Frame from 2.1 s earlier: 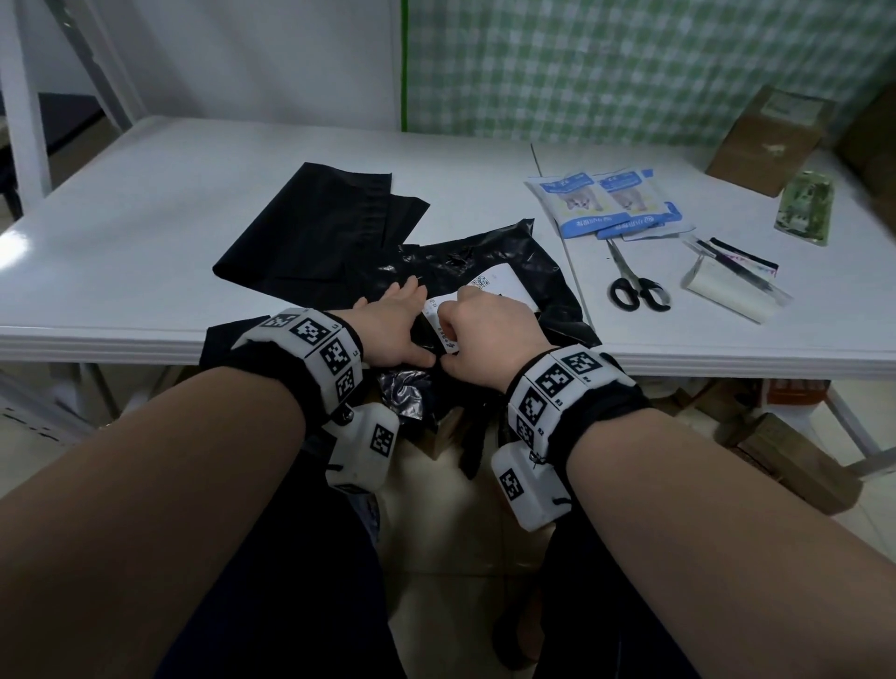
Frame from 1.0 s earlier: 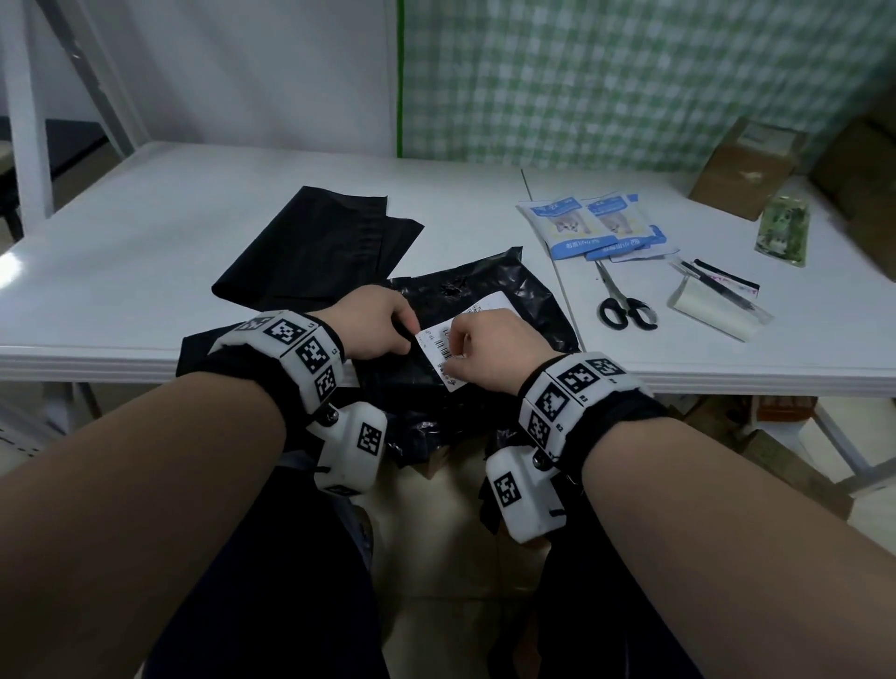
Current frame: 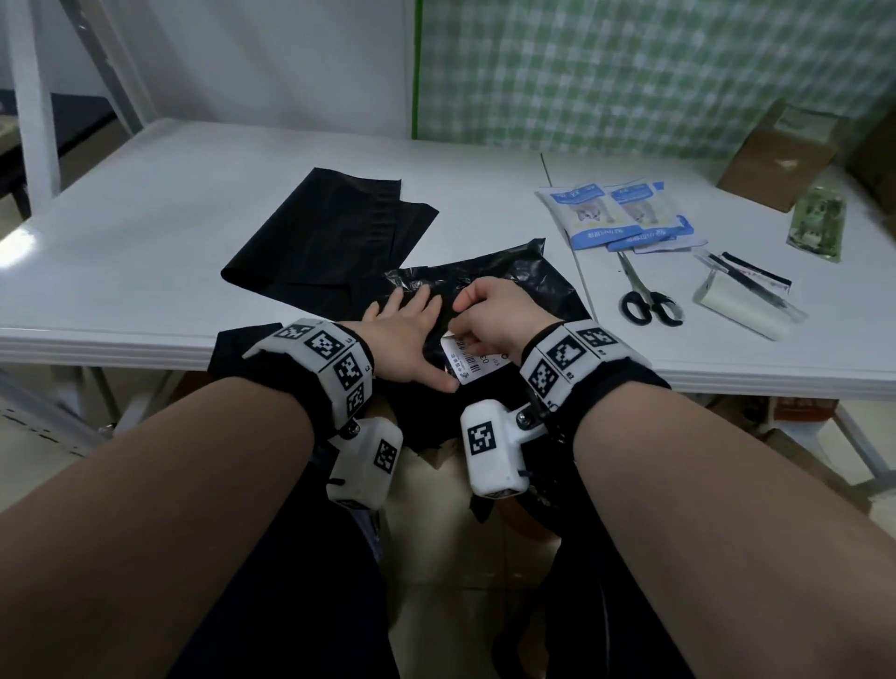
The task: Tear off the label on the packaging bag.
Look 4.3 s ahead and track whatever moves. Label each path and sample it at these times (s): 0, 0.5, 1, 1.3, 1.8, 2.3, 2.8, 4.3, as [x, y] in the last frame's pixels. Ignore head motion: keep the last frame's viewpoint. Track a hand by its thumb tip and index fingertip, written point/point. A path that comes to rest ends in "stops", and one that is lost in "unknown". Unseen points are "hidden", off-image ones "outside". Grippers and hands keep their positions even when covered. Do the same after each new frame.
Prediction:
white shipping label: [473, 356] [481, 348] [486, 339] [495, 314] [479, 331] [498, 294] [487, 309] [478, 307]
torn crumpled black mailer bag: [448, 297] [456, 309] [458, 305] [462, 291] [459, 292] [470, 275] [456, 294] [443, 289]
left hand: [456, 386]/[436, 295] [458, 398]/[437, 293] [462, 402]/[440, 292] [469, 401]/[460, 293] [467, 404]/[454, 297] [475, 390]/[456, 273] [474, 401]/[444, 287] [480, 387]/[440, 285]
right hand: [452, 330]/[455, 313] [486, 329]/[490, 314] [488, 280]/[496, 319] [451, 344]/[459, 361] [448, 346]/[475, 349] [455, 322]/[455, 330] [484, 323]/[489, 335] [478, 321]/[490, 323]

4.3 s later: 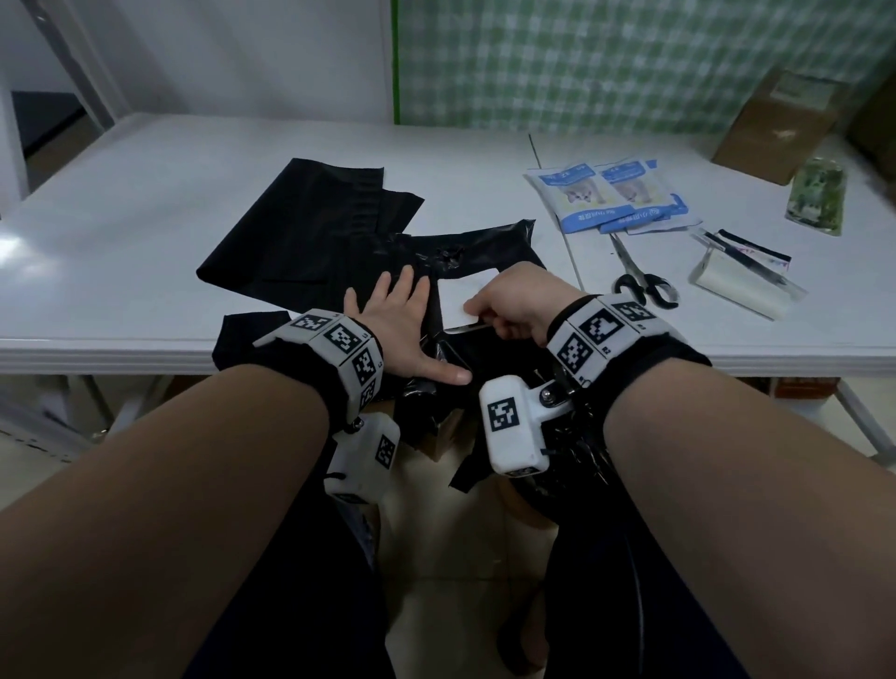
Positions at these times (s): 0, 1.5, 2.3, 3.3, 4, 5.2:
white shipping label: [463, 297] [484, 292] [514, 272] [521, 283] [544, 276] [563, 263]
torn crumpled black mailer bag: [427, 280] [442, 262] [472, 268] [445, 264] [448, 263] [453, 260]
left hand: [469, 380]/[424, 275] [505, 352]/[449, 269] [514, 320]/[467, 222] [533, 342]/[474, 262] [536, 339]/[475, 267] [540, 338]/[474, 268]
right hand: [464, 312]/[477, 313] [482, 295]/[487, 289] [523, 266]/[515, 271] [542, 258]/[522, 275] [579, 250]/[562, 265] [602, 235]/[610, 240]

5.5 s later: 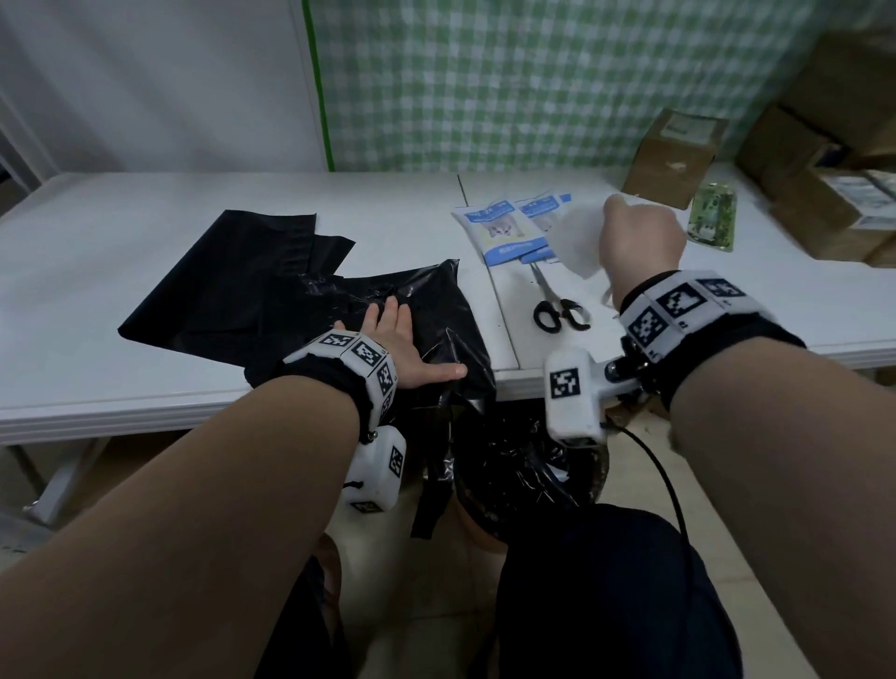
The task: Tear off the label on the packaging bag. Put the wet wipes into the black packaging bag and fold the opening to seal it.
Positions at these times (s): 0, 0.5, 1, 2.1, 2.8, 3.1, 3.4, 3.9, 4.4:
white shipping label: [577, 238] [620, 298] [662, 357] hidden hidden hidden [635, 351] stops
torn crumpled black mailer bag: [413, 315] [422, 321] [418, 322] [384, 286] [380, 141] [387, 173] [376, 202] stops
smooth black packaging bag: [228, 283] [228, 283] [228, 283] [228, 283] [228, 283] [228, 283] [228, 283] [250, 280] [371, 352]
left hand: [464, 370]/[402, 305] [466, 370]/[402, 305] [465, 370]/[403, 305] [354, 267]/[302, 189] [341, 165]/[345, 165] [385, 187]/[390, 192] [318, 281]/[289, 274] [253, 287]/[253, 303] [360, 301]/[366, 305]
right hand: [613, 203]/[603, 235] [610, 311]/[610, 319] [573, 333]/[576, 349] [472, 249]/[440, 244] [454, 177]/[455, 166] [434, 245]/[431, 241] [412, 266]/[407, 270] [385, 298]/[383, 308] [388, 303]/[384, 308]

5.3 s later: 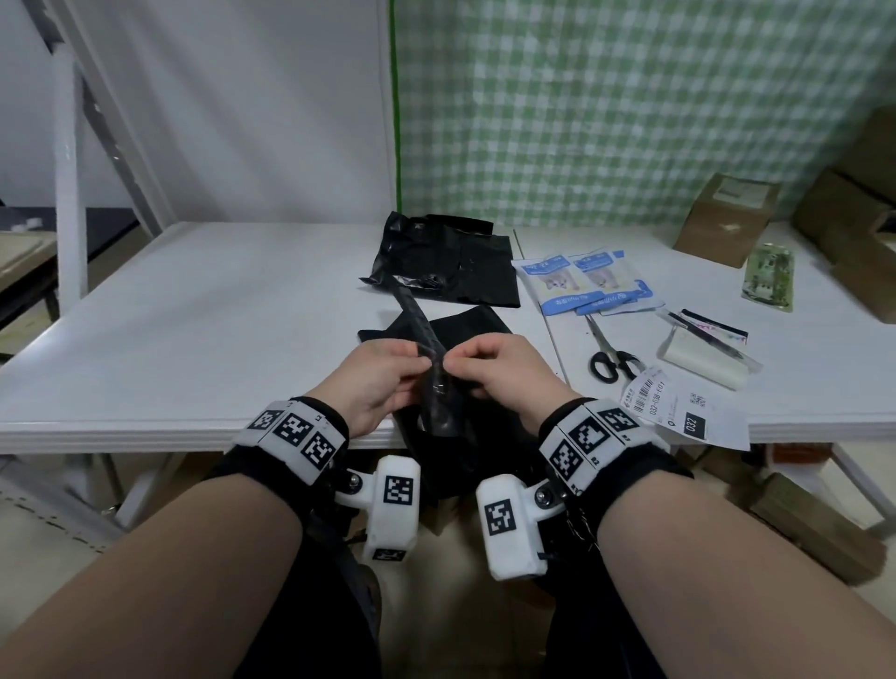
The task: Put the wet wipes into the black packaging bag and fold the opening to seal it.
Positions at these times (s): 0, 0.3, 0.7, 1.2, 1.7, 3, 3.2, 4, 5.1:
smooth black packaging bag: [448, 392] [445, 395] [440, 383] [464, 364] [451, 371] [461, 364] [448, 374] [434, 331] [390, 302]
left hand: [431, 363]/[446, 358] [446, 365]/[445, 366] [409, 377]/[420, 353] [425, 381]/[423, 382] [413, 341]/[434, 333] [412, 360]/[409, 306] [451, 359]/[454, 337] [376, 324]/[374, 315] [559, 278]/[554, 281]
right hand: [441, 364]/[442, 361] [447, 347]/[449, 353] [465, 377]/[461, 365] [501, 340]/[494, 334] [503, 337]/[492, 340] [501, 314]/[494, 323] [471, 303]/[471, 294] [480, 308]/[466, 292] [608, 266]/[624, 276]

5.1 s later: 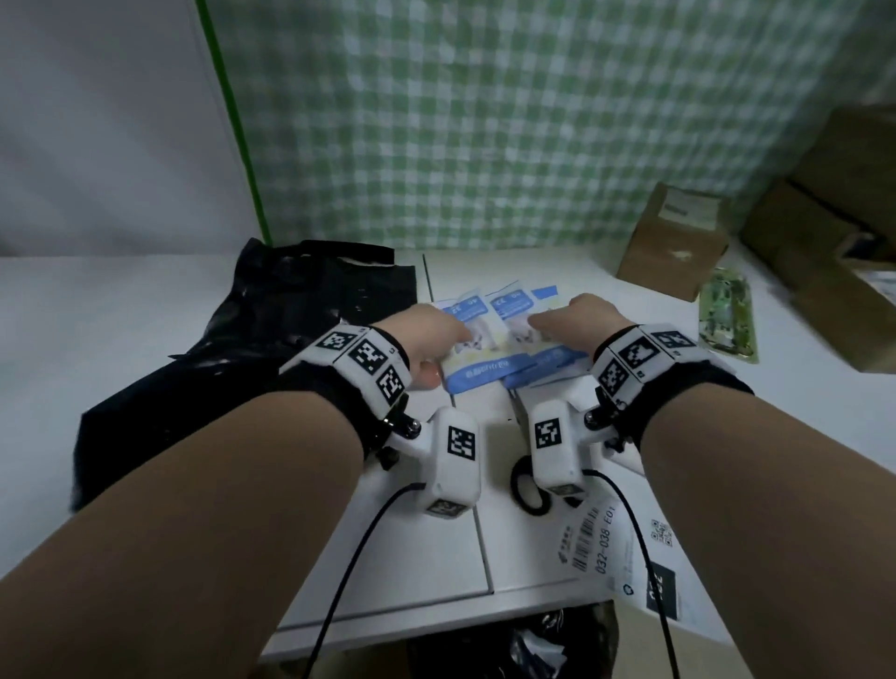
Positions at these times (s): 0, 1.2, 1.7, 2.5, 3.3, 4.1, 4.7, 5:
smooth black packaging bag: [189, 403] [189, 403] [189, 403] [189, 403] [189, 403] [263, 467] [222, 500] [213, 473]
blue and white wet wipe packs: [504, 336] [466, 329] [374, 478] [363, 510] [353, 552] [115, 427] [164, 488] [141, 511]
left hand: [466, 342]/[459, 348] [469, 347]/[477, 320] [379, 546]/[368, 432] [394, 512]/[391, 443] [380, 556]/[396, 467] [163, 518]/[173, 450] [142, 489]/[170, 428] [86, 443]/[127, 401]
right hand: [534, 319]/[556, 329] [501, 385]/[481, 339] [359, 565]/[371, 452] [391, 491]/[418, 321] [379, 550]/[383, 422] [227, 410]/[252, 355] [282, 460]/[227, 416] [279, 471]/[210, 439]

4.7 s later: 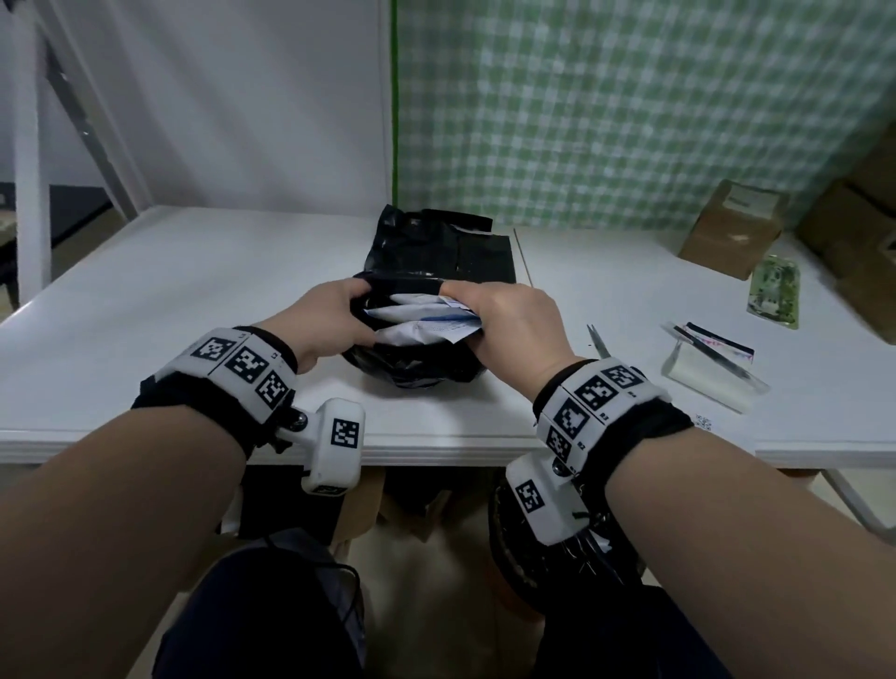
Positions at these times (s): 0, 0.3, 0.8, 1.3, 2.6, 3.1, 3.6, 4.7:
smooth black packaging bag: [413, 357] [399, 346] [445, 341] [440, 323] [508, 291] [536, 298] [530, 308] [425, 246]
blue and white wet wipe packs: [423, 318] [417, 324] [432, 315] [449, 380] hidden hidden hidden hidden
left hand: [380, 336]/[395, 303] [347, 307]/[358, 290] [406, 310]/[432, 277] [405, 382]/[396, 360] [540, 161]/[540, 169] [541, 183]/[558, 144] [469, 205]/[478, 183] [347, 18]/[380, 31]
right hand: [467, 324]/[438, 294] [468, 328]/[433, 303] [474, 313]/[447, 290] [487, 318]/[488, 313] [638, 58]/[598, 54] [682, 15]/outside [669, 29]/[621, 4] [509, 212]/[559, 180]

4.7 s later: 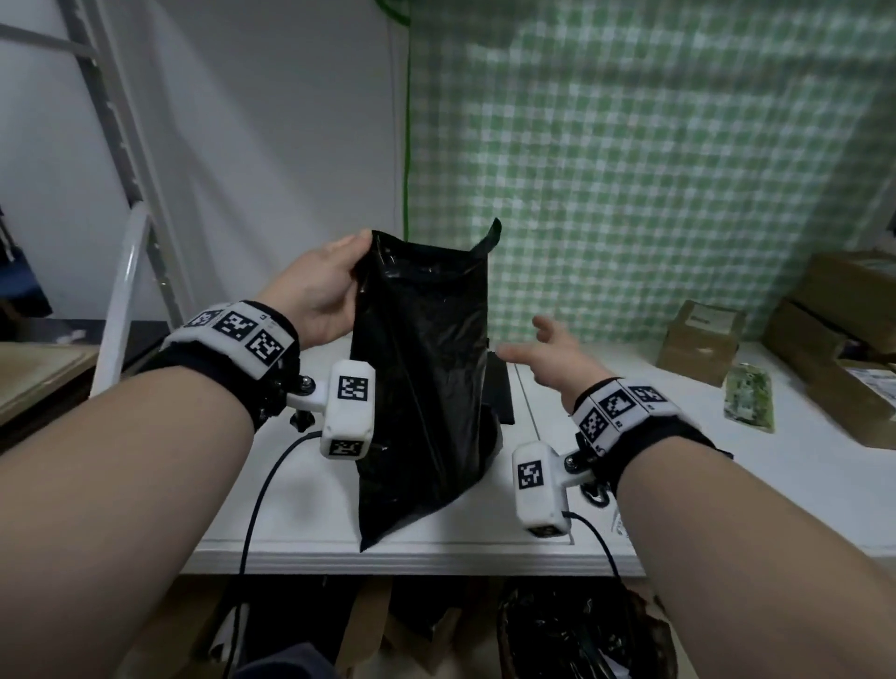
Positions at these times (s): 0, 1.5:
smooth black packaging bag: [424, 378] [394, 425]
left hand: [372, 236]/[393, 244] [357, 405]/[359, 409]
right hand: [490, 348]/[531, 319] [439, 416]/[446, 422]

